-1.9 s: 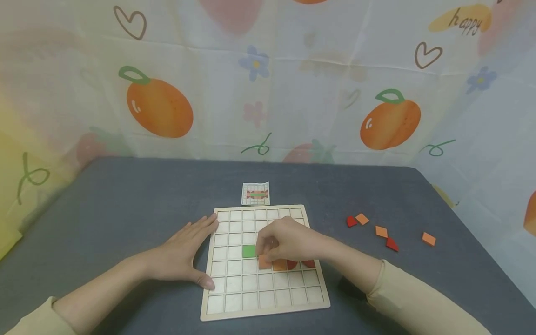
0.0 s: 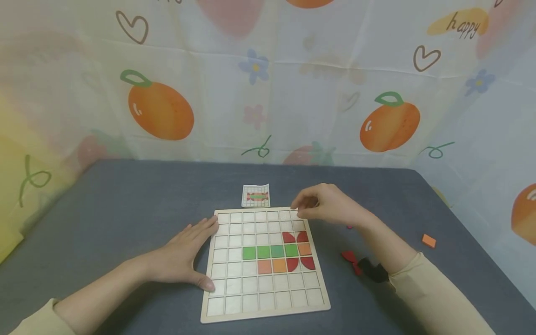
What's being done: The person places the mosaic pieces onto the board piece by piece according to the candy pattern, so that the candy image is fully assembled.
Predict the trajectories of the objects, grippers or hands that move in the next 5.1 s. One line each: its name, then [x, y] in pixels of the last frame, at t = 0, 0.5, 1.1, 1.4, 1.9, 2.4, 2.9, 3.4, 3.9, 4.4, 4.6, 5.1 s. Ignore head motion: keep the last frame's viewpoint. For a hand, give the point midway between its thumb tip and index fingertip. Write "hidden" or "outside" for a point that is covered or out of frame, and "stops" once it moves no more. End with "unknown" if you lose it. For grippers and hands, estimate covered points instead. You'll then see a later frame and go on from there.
orange square tile: [362, 221] [362, 221] [362, 221] [362, 222] [363, 220] [362, 217] [336, 208] [316, 211] [290, 215] [274, 230] [275, 235] [276, 238]
right hand: [291, 213] [325, 206] [351, 217] [355, 221] [355, 221] [352, 215] [327, 206] [307, 207] [282, 212] [266, 228] [267, 234] [268, 235]

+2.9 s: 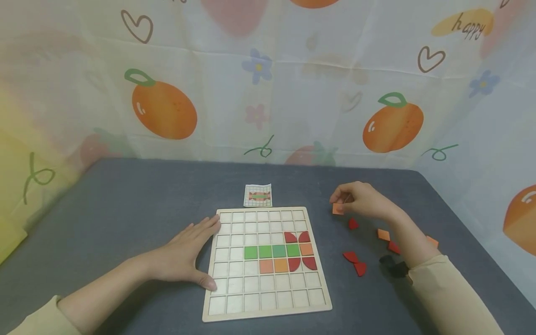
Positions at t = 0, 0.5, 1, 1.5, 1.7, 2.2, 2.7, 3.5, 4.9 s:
orange square tile: [338, 208] [318, 211] [292, 215] [276, 230] [277, 235] stops
right hand: [330, 206] [309, 207] [284, 212] [268, 228] [269, 233] [270, 235] [270, 236] [285, 218] [373, 234]

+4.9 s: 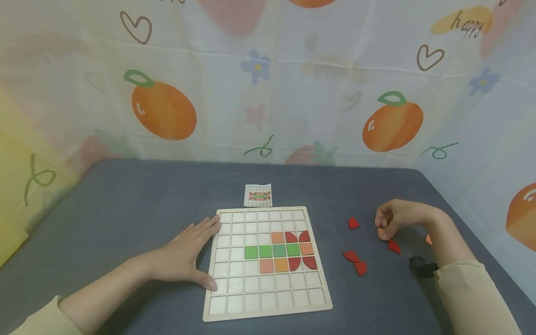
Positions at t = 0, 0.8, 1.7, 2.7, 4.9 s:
orange square tile: [383, 234] [381, 224] [331, 215] [261, 220] [264, 238]
right hand: [373, 233] [370, 225] [322, 213] [255, 218] [279, 211]

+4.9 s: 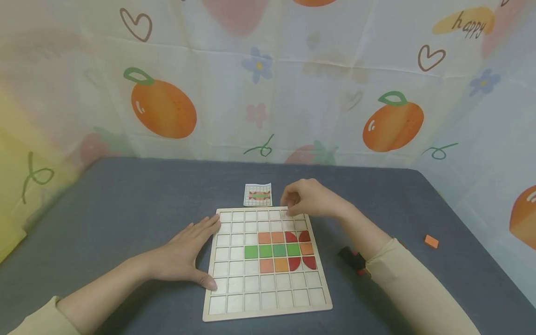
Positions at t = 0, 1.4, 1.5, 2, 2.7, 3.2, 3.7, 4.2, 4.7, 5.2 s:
red quarter-circle tile: hidden [353, 222] [353, 223] [352, 222] [347, 221] [325, 217] [296, 222] [267, 225] [249, 230] [250, 238]
right hand: [280, 210] [344, 219] [346, 220] [347, 223] [343, 221] [320, 218] [289, 221] [262, 223] [245, 226] [247, 234]

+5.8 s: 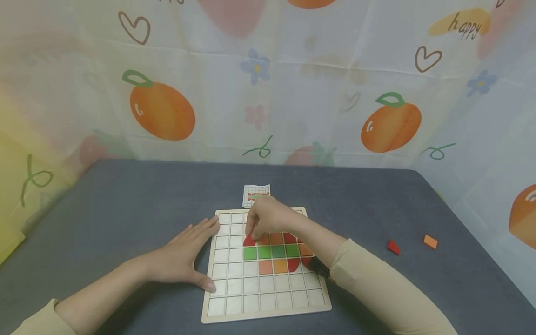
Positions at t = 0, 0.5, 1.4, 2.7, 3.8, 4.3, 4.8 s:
red quarter-circle tile: [349, 256] [349, 256] [349, 256] [350, 258] [346, 247] [328, 241] [294, 242]
right hand: [248, 236] [247, 236] [266, 221] [339, 248] [344, 248] [322, 243] [287, 244]

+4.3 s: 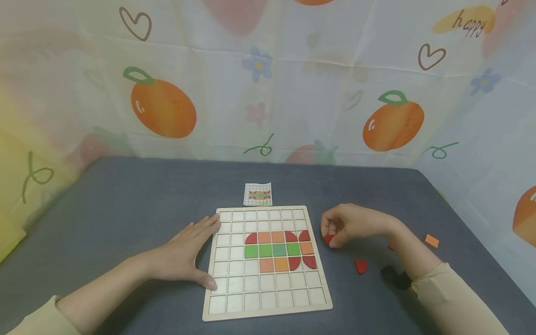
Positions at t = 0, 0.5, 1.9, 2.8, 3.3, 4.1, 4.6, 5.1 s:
red quarter-circle tile: [329, 239] [295, 241] [251, 264] stops
right hand: [323, 241] [288, 242] [244, 260] [245, 261] [247, 260] [258, 237] [300, 213] [335, 211]

